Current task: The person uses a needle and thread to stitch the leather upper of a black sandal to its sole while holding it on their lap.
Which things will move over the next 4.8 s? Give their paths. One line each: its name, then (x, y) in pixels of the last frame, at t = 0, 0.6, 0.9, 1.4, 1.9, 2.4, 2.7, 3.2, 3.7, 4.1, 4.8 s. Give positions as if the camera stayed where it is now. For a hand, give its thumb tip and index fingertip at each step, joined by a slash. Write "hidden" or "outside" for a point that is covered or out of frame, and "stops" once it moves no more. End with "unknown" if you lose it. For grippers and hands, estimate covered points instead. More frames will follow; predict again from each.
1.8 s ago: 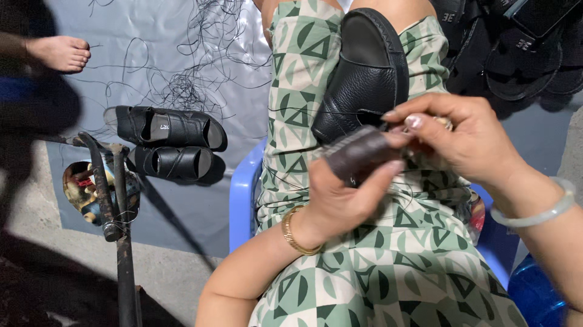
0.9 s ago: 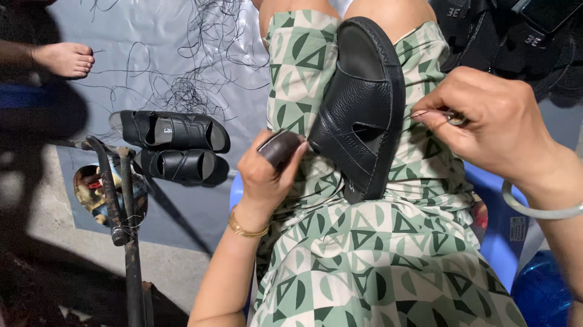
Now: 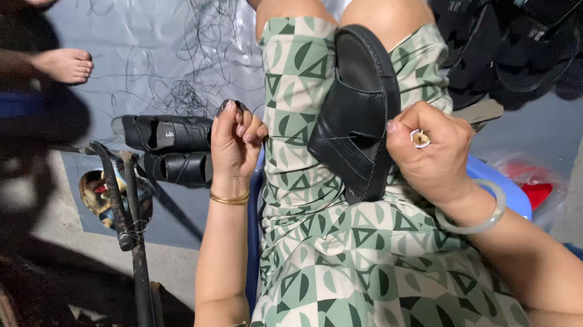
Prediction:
black leather sandal: (359, 114) (367, 140) (359, 147) (352, 122) (363, 91) (364, 96) (362, 94) (352, 93) (352, 93) (360, 98) (362, 98)
stitching awl needle: (420, 138) (454, 181) (427, 185) (414, 136) (449, 124) (443, 135) (433, 136) (414, 135) (403, 129) (398, 120) (395, 122)
black stitching thread: (291, 137) hidden hidden hidden (419, 102) (419, 102) (417, 104) (412, 107) (386, 182) (362, 134) (366, 130)
left hand: (233, 103)/(237, 127) (384, 168)/(361, 112) (370, 183)/(360, 142) (362, 144)/(354, 93) (360, 115)/(353, 60) (361, 117)/(358, 62) (361, 117)/(357, 63) (340, 113)/(321, 111) (364, 174)/(364, 165) (351, 139)/(332, 103) (352, 141)/(350, 116)
right hand: (395, 123)/(407, 139) (412, 179)/(410, 148) (392, 179)/(398, 168) (378, 141)/(388, 127) (434, 143)/(416, 109) (426, 158)/(403, 117) (446, 154)/(398, 116) (401, 141)/(391, 107) (398, 138)/(386, 101) (397, 122)/(414, 114) (405, 113)/(417, 113)

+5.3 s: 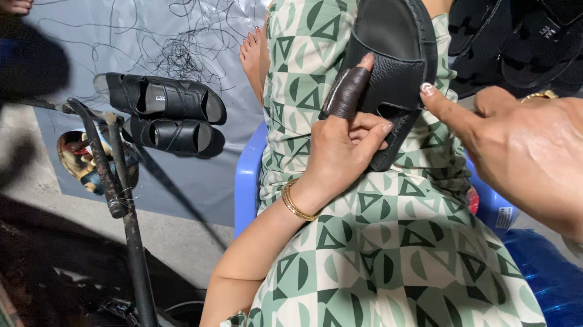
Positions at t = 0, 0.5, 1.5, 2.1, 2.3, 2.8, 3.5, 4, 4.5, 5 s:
stitching awl needle: (435, 111) (481, 156) hidden (508, 101) (465, 101) (518, 115) (471, 120) (473, 115) (471, 116) (453, 111)
black stitching thread: (392, 123) (435, 114) (299, 92) (445, 42) (306, 59) (302, 61) hidden hidden hidden hidden
left hand: (385, 125)/(376, 91) (359, 119)/(354, 86) (244, 59)/(258, 76) outside/(250, 8) outside/(255, 4) outside/(247, 6) (380, 107)/(399, 41) (377, 100)/(396, 46) (385, 105)/(370, 78) (384, 101)/(366, 88)
right hand: (487, 126)/(429, 89) (518, 123)/(500, 126) outside/(542, 105) (456, 97)/(463, 65) (433, 104)/(442, 60) (505, 86)/(509, 109) (457, 136)/(436, 100) (454, 135)/(432, 100) (460, 141)/(428, 99) (441, 127)/(420, 74)

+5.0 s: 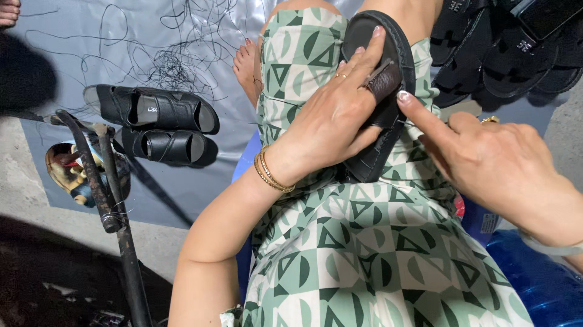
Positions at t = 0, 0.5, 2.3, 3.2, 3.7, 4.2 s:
stitching awl needle: (437, 133) (426, 134) hidden hidden (457, 129) (480, 113)
black stitching thread: hidden hidden (453, 120) (275, 127) (290, 114) (278, 107)
left hand: (373, 122)/(356, 112) (373, 130)/(356, 103) (378, 146)/(365, 107) (242, 133)/(238, 141) (220, 71)/(227, 89) (251, 83)/(228, 55)

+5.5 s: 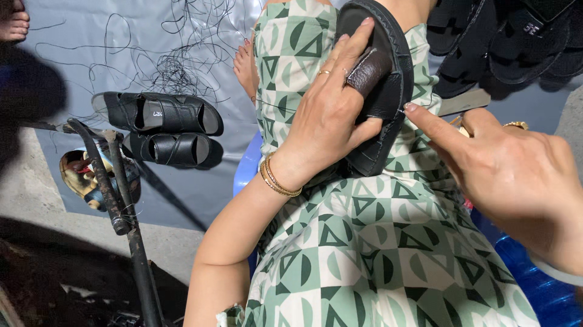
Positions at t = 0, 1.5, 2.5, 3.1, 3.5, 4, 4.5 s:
black leather sandal: (377, 88) (366, 96) (369, 94) (364, 89) stops
stitching awl needle: (460, 130) hidden (556, 104) (434, 119) (463, 126) (468, 129) (474, 133)
black stitching thread: (278, 107) (365, 132) (447, 105) (404, 108) (413, 117) (266, 123) (276, 98)
left hand: (372, 116)/(353, 98) (363, 141)/(354, 109) (372, 137)/(362, 107) (315, 136)/(309, 138) (312, 129)/(306, 140) (211, 114)/(220, 124) (192, 51)/(203, 70)
right hand: (438, 154)/(414, 107) (422, 125)/(412, 101) (533, 132)/(518, 110) (430, 115)/(420, 106) (444, 112)/(424, 110) (446, 102)/(446, 94) (467, 90)/(473, 110)

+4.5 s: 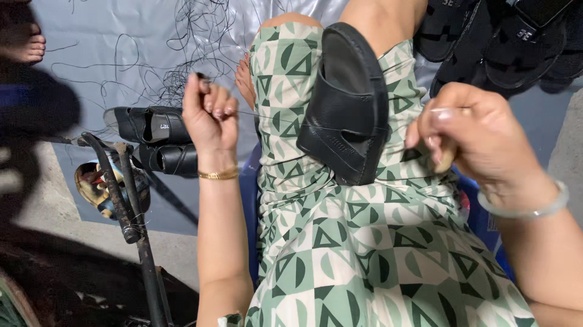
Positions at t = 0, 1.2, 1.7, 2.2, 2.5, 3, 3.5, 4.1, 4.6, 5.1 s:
black leather sandal: (347, 105) (363, 127) (360, 121) (365, 118) (358, 111) (358, 112) (358, 113) (349, 111) stops
stitching awl needle: (448, 150) (389, 190) (380, 183) (451, 172) (422, 148) (437, 149) (454, 151) (401, 211) (432, 140) (432, 138)
black stitching thread: (269, 118) hidden hidden (404, 123) (396, 149) (383, 187) (387, 157) stops
left hand: (192, 77)/(202, 94) (399, 108)/(349, 106) (396, 123)/(346, 107) (395, 154)/(331, 116) (318, 86)/(261, 64) (336, 139)/(318, 83) (346, 143)/(355, 102) (338, 144)/(336, 109) (339, 141)/(340, 105) (338, 140)/(339, 103)
right hand: (440, 111)/(447, 129) (366, 183)/(376, 147) (360, 178)/(363, 145) (418, 164)/(416, 140) (398, 145)/(401, 124) (388, 210)/(405, 211) (430, 168)/(411, 132) (387, 218)/(375, 194) (424, 163)/(395, 126) (422, 164)/(393, 125)

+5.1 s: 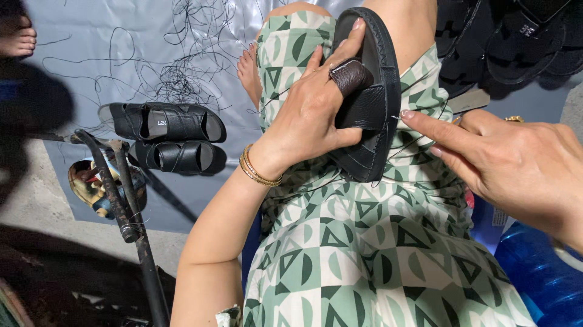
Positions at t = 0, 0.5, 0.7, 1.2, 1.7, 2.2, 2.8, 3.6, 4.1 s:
black leather sandal: (368, 95) (370, 95) (372, 95) (374, 98) (375, 101) (371, 94) (374, 95) (378, 88) (381, 97)
stitching awl needle: (453, 125) (457, 127) (456, 131) (421, 132) (432, 130) (444, 139) (423, 140) hidden hidden
black stitching thread: (405, 145) (405, 145) (405, 145) (405, 145) (418, 166) (416, 152) (418, 145) (412, 153) (420, 141)
left hand: (354, 128)/(358, 89) (356, 129)/(362, 86) (366, 132)/(373, 82) (376, 139)/(371, 90) (332, 70)/(328, 58) (338, 63)/(322, 45) (337, 68)/(312, 47) (373, 74)/(358, 60) (370, 78)/(409, 72)
right hand: (441, 153)/(412, 112) (440, 152)/(412, 108) (430, 154)/(410, 111) (424, 143)/(415, 118) (431, 147)/(428, 102) (422, 147)/(418, 112) (427, 153)/(420, 118) (423, 139)/(418, 113) (505, 164)/(493, 133)

